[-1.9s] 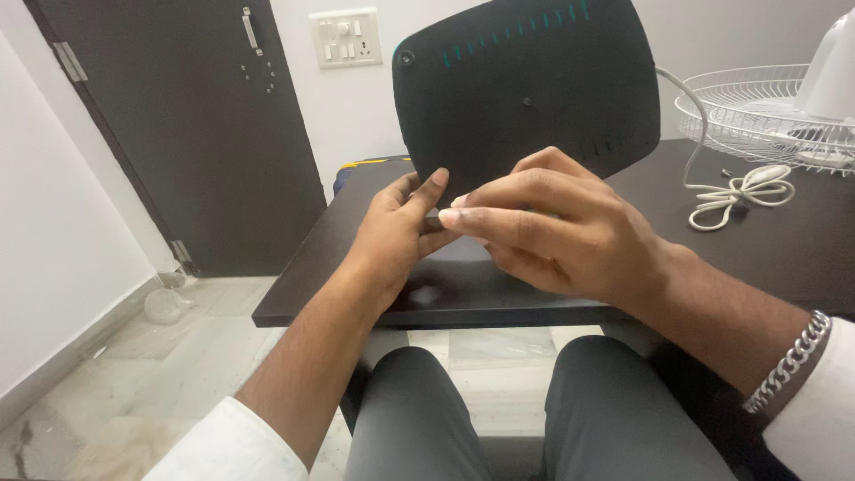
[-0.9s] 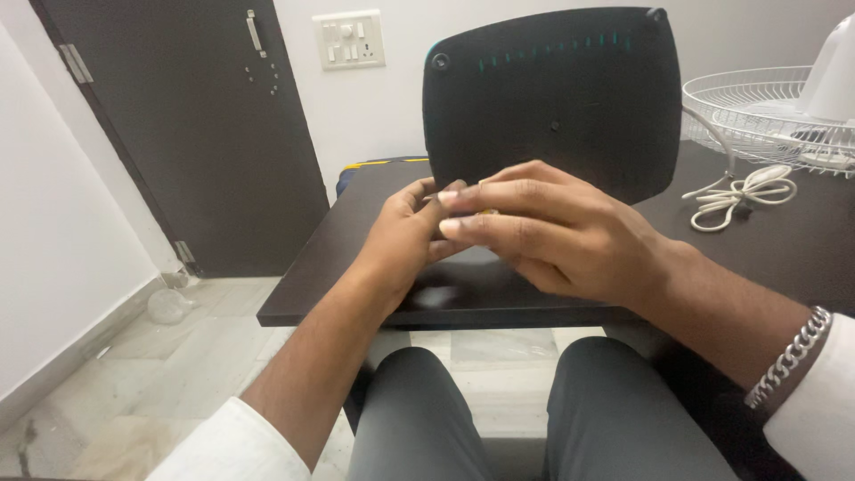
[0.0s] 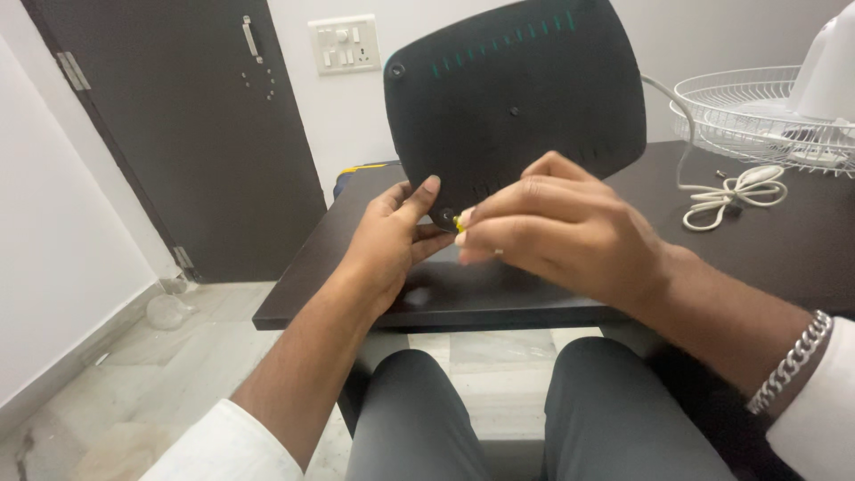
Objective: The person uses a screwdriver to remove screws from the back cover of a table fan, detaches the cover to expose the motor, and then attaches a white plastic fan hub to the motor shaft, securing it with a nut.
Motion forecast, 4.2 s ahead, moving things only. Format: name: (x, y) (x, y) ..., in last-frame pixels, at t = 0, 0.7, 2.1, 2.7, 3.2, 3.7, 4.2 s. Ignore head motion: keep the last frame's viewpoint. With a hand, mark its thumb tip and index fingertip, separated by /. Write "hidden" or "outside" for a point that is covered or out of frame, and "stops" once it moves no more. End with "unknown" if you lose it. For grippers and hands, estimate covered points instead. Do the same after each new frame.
black table fan base: (516, 111) (519, 117) (525, 110) (524, 109) (525, 116) (537, 121) (529, 111)
right hand: (475, 265)/(474, 247) (468, 253)/(456, 233) (470, 244)/(447, 225) (472, 248)/(446, 227) (482, 235)/(446, 214) (465, 260)/(448, 239) (472, 250)/(484, 223)

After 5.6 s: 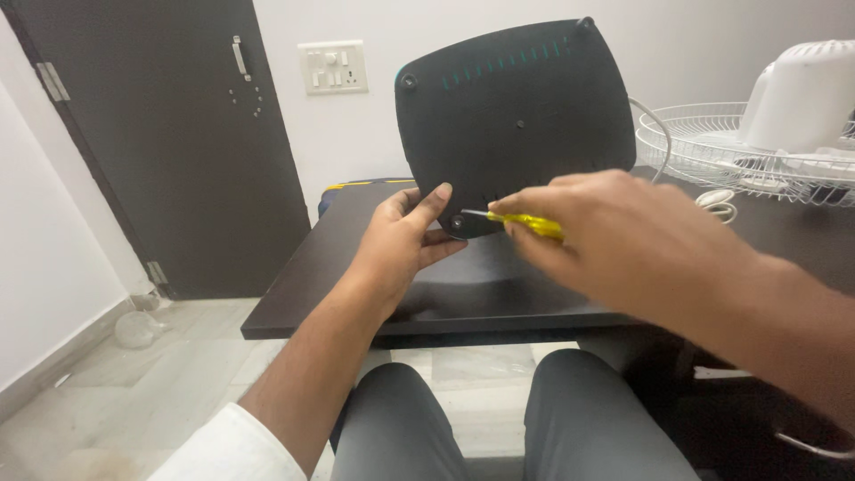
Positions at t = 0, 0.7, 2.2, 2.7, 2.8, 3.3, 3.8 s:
black table fan base: (518, 124) (519, 123) (525, 122) (524, 122) (524, 122) (518, 122) (544, 150)
small screw with black rubber foot: (457, 223) (459, 223) (466, 222) (466, 223) (466, 223) (459, 222) (470, 244)
left hand: (442, 186)/(423, 200) (444, 183)/(432, 197) (450, 184)/(440, 200) (450, 185)/(444, 199) (449, 184)/(444, 200) (444, 186)/(445, 199) (467, 200)/(455, 203)
right hand: (514, 244)/(503, 212) (501, 238)/(503, 213) (507, 221)/(513, 208) (506, 224)/(513, 212) (503, 224)/(511, 212) (528, 240)/(534, 228) (501, 242)/(534, 263)

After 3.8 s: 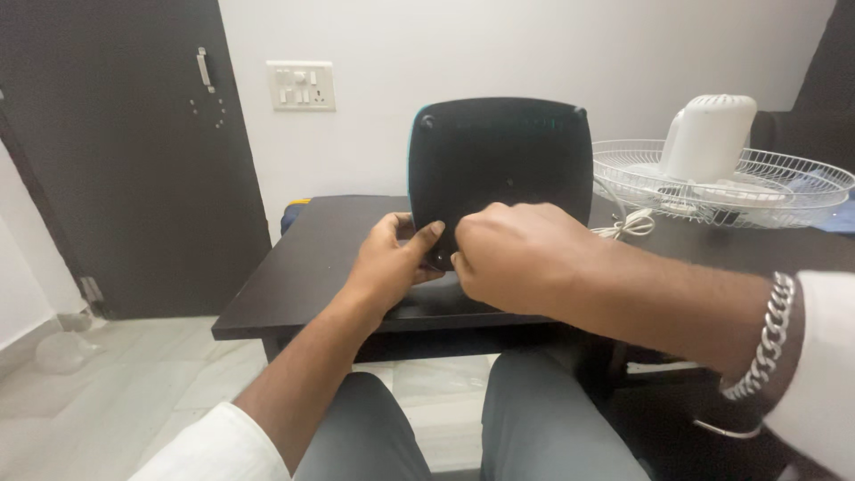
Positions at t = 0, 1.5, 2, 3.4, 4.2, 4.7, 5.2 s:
black table fan base: (505, 182) (501, 172) (512, 186) (447, 184) (451, 181) (459, 186) (459, 186)
yellow screwdriver: hidden (455, 270) hidden (697, 235) (706, 249) (714, 260) (714, 260)
small screw with black rubber foot: (440, 261) (442, 254) (443, 264) (397, 250) stops
small screw with black rubber foot: hidden hidden hidden hidden hidden (613, 216) (549, 199)
left hand: (438, 222)/(427, 223) (434, 218)/(424, 224) (439, 225)/(424, 225) (378, 171)/(374, 169) (329, 119)/(369, 134) (361, 90)/(364, 90) unknown
right hand: (470, 258)/(496, 277) (482, 273)/(497, 287) (470, 269)/(486, 294) (693, 250)/(698, 240) (621, 242)/(626, 236) (618, 237)/(623, 229) (559, 211)/(559, 204)

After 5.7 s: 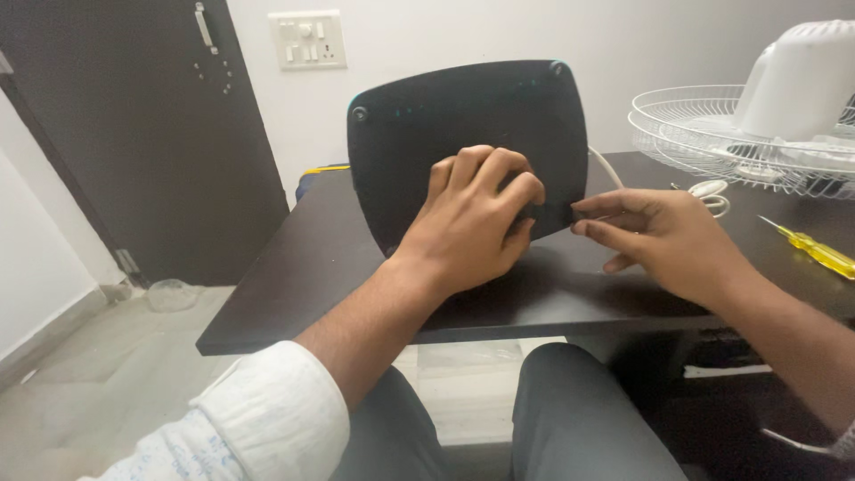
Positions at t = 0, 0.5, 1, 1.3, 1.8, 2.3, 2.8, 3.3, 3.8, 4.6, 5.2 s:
yellow screwdriver: (815, 249) (815, 249) (815, 249) (815, 249) (815, 249) (815, 249) (815, 249) (815, 249) (807, 253) (637, 272) (643, 268)
left hand: (524, 227)/(535, 200) (525, 227)/(531, 205) (525, 228)/(533, 206) (524, 227)/(533, 207) (526, 223)/(534, 197) (495, 84)/(451, 33) (499, 79)/(435, 84) (490, 85)/(453, 52) (571, 251)/(572, 207) (563, 237)/(559, 216) (564, 237)/(555, 219)
right hand: (581, 226)/(575, 210) (585, 230)/(580, 223) (576, 227)/(574, 221) (575, 226)/(581, 216) (573, 223)/(575, 197) (569, 228)/(570, 196) (566, 229)/(561, 196) (603, 224)/(597, 209) (771, 265)/(807, 245) (611, 277)/(613, 250) (626, 269)/(630, 255)

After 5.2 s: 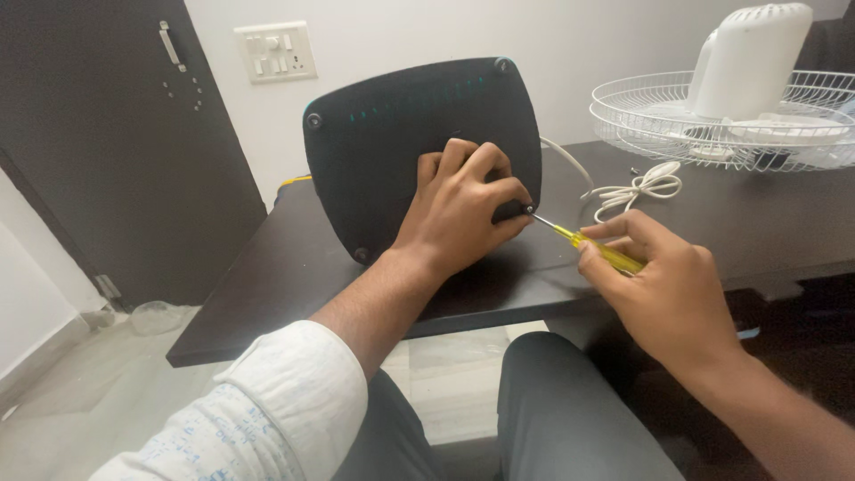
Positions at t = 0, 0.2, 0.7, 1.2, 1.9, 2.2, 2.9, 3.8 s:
yellow screwdriver: (596, 249) (597, 246) (591, 240) (559, 229) (566, 227) (560, 222) (576, 230) hidden
right hand: (586, 251)/(590, 238) (584, 247)/(591, 236) (580, 245)/(589, 227) (552, 246)/(549, 214) (558, 253)/(549, 221) (569, 254)/(553, 219) (565, 260)/(545, 231) (543, 265)/(534, 226)

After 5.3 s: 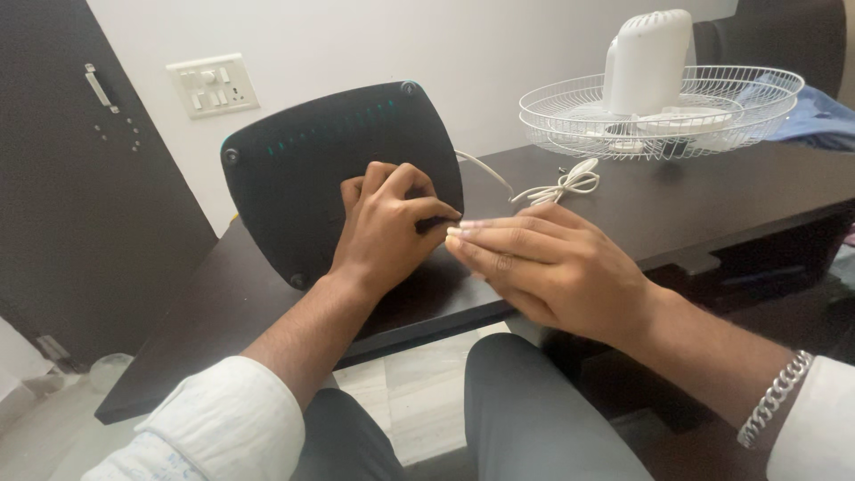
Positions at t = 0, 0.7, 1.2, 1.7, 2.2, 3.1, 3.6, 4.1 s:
left hand: (453, 224)/(450, 221) (458, 227)/(453, 224) (456, 228)/(454, 224) (456, 228)/(452, 224) (459, 229)/(453, 226) (460, 230)/(455, 226) (463, 230)/(456, 223) (422, 193)/(432, 144)

